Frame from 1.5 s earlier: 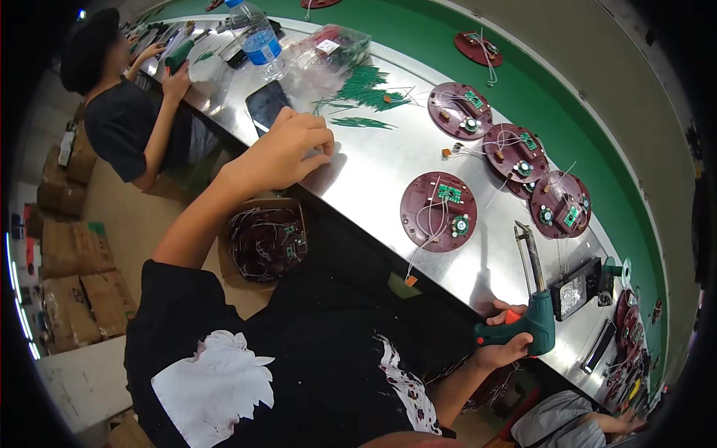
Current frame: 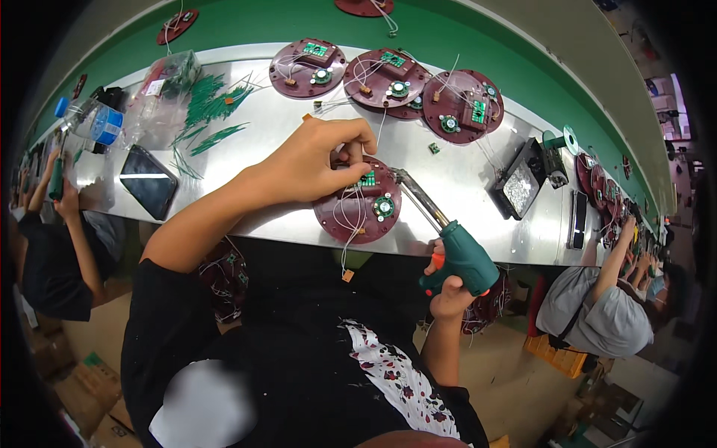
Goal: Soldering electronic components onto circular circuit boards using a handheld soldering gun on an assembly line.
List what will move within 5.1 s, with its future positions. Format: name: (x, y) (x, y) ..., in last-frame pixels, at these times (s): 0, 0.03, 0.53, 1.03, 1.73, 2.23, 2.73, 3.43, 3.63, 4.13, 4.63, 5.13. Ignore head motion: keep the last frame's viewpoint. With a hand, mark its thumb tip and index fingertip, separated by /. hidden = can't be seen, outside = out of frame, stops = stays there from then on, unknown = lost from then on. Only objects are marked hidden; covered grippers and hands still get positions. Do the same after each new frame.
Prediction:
green soldering gun: (462, 253) (461, 253) (451, 258) (446, 260) (448, 258) (449, 257) (463, 257) (470, 257) (475, 257) (484, 255) (469, 247) (457, 245)
left hand: (365, 170)/(367, 159) (365, 171)/(367, 160) (362, 180)/(368, 169) (360, 181)/(364, 165) (361, 180)/(364, 166) (360, 181)/(364, 167) (362, 180)/(366, 168) (357, 176)/(363, 162) (334, 177)/(333, 162) (372, 174)/(366, 167) (369, 190)/(361, 189) (366, 189)/(359, 189)
right hand: (458, 283)/(448, 240) (455, 283)/(446, 242) (440, 285)/(431, 251) (426, 287)/(425, 257) (430, 285)/(429, 252) (433, 284)/(430, 250) (443, 288)/(439, 248) (460, 284)/(451, 241) (466, 286)/(457, 243) (476, 284)/(462, 243) (464, 284)/(448, 239) (446, 276)/(441, 238)

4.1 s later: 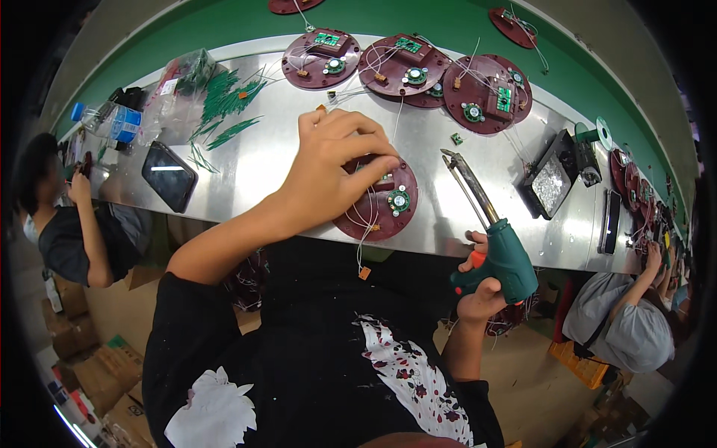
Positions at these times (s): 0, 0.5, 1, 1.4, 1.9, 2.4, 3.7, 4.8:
green soldering gun: (505, 254) (489, 245) (476, 242) (476, 239) (490, 244) (472, 242) (554, 348) hidden
left hand: (384, 164)/(378, 157) (382, 181)/(373, 179) (379, 180)/(372, 180) stops
right hand: (493, 287)/(483, 240) (480, 286)/(468, 234) (461, 276)/(461, 233) (462, 274)/(461, 229) (482, 282)/(471, 230) (454, 273)/(456, 234) (527, 347)/(541, 288) unknown

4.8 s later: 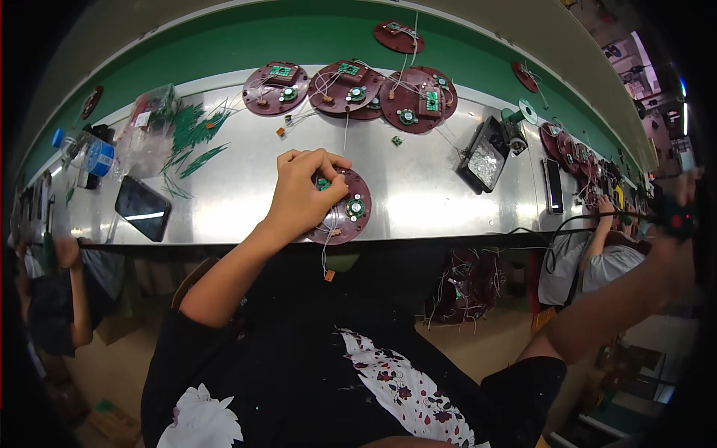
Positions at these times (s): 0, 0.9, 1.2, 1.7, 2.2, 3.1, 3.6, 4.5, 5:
green soldering gun: (674, 215) (492, 230) (492, 229) (491, 231) (496, 231) (519, 255) (507, 240) (478, 209) (481, 207)
maroon circular circuit board: (334, 206) (334, 206) (334, 206) (334, 206) (335, 193) (390, 22) stops
maroon circular circuit board: (399, 37) (399, 37) (399, 37) (399, 37) (399, 37) (469, 60) (355, 181) (329, 171) (329, 171)
left hand: (339, 182)/(329, 183) (340, 181)/(330, 184) (338, 181)/(329, 183) (336, 185)/(327, 180) (324, 230)/(348, 142) (460, 73)/(461, 42) (322, 220)/(365, 155) (216, 148)/(214, 146) (230, 144)/(226, 142)

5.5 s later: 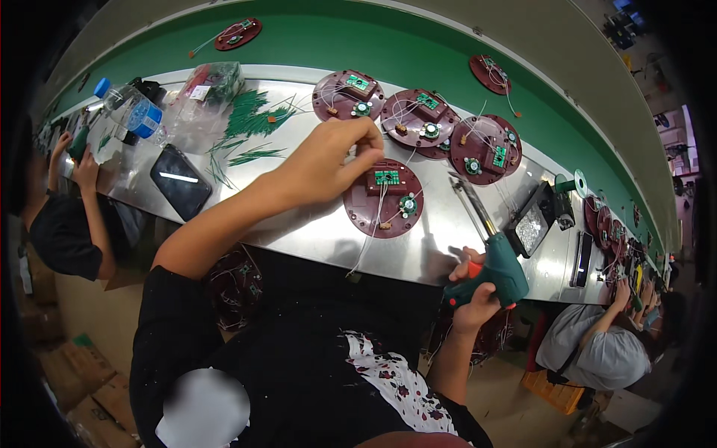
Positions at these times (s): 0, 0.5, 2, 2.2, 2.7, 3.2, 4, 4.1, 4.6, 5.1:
green soldering gun: (502, 263) (468, 246) (462, 255) (468, 255) (486, 232) (483, 220) (502, 242) (507, 247) (519, 255) (516, 259)
left hand: (375, 157)/(370, 152) (385, 179)/(379, 171) (387, 182)/(381, 175) (389, 183)/(383, 176) (387, 184)/(381, 174) (382, 175)/(381, 165) (409, 170)/(401, 167) (409, 173)/(402, 170) (415, 184)/(408, 179) (400, 181)/(402, 175)
right hand: (488, 286)/(479, 252) (456, 269)/(450, 242) (435, 278)/(451, 245) (443, 274)/(450, 249) (482, 256)/(458, 227) (484, 236)/(451, 217) (501, 264)/(467, 230) (505, 272)/(473, 235) (514, 283)/(490, 243) (512, 285)/(488, 250)

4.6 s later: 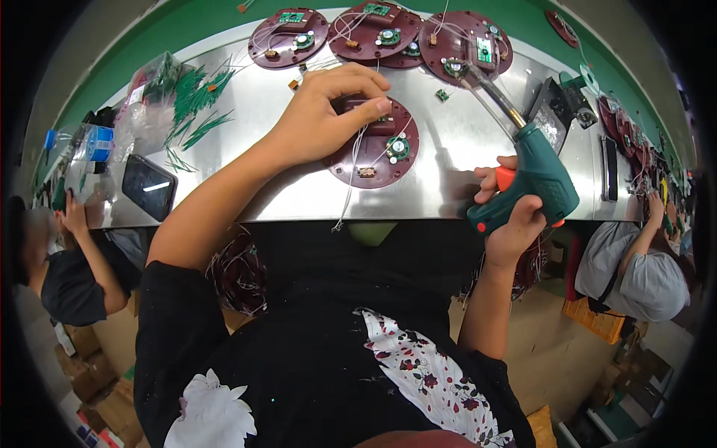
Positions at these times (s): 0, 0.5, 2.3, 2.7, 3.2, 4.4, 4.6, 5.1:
green soldering gun: (540, 166) (537, 172) (496, 203) (492, 206) (506, 202) (549, 249) (561, 264) (552, 209)
maroon circular circuit board: (198, 3) (198, 3) (198, 3) (198, 3) (198, 3) outside outside (340, 149)
left hand: (385, 101)/(378, 99) (364, 102)/(367, 95) (387, 117)/(373, 117) (387, 116)/(373, 114) (384, 117)/(372, 114) (484, 15)/outside (492, 17)/outside (372, 186)/(363, 114)
right hand: (542, 204)/(501, 157) (539, 206)/(500, 166) (493, 245)/(471, 198) (485, 246)/(467, 200) (501, 242)/(476, 192) (551, 281)/(523, 234) (556, 294)/(531, 246) (557, 251)/(515, 204)

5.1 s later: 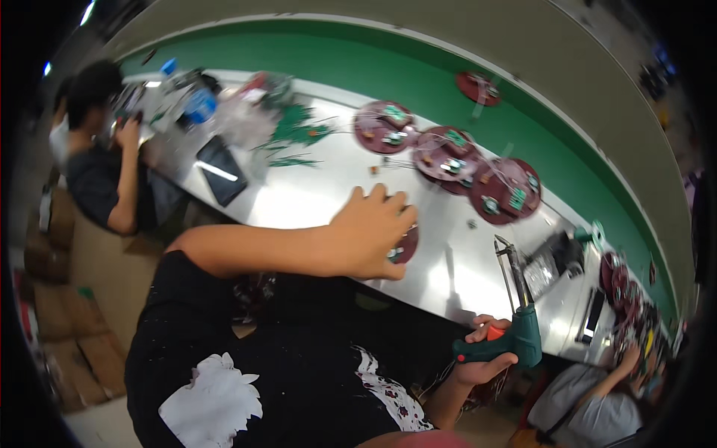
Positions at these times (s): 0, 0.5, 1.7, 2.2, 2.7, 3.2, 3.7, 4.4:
green soldering gun: (523, 332) (507, 322) (472, 333) (458, 329) (455, 329) (459, 329) (485, 335) (497, 332)
left hand: (394, 269)/(411, 214) (312, 165)/(308, 153) (405, 223)/(408, 217) (400, 227)/(401, 219) (402, 225)/(403, 219) (403, 226)/(405, 220) (405, 225)/(406, 217) (425, 228)/(418, 224)
right hand: (516, 365)/(495, 321) (504, 354)/(479, 311) (453, 357)/(453, 313) (437, 347)/(442, 313) (430, 346)/(433, 322) (433, 353)/(448, 317) (467, 360)/(461, 318) (482, 358)/(473, 318)

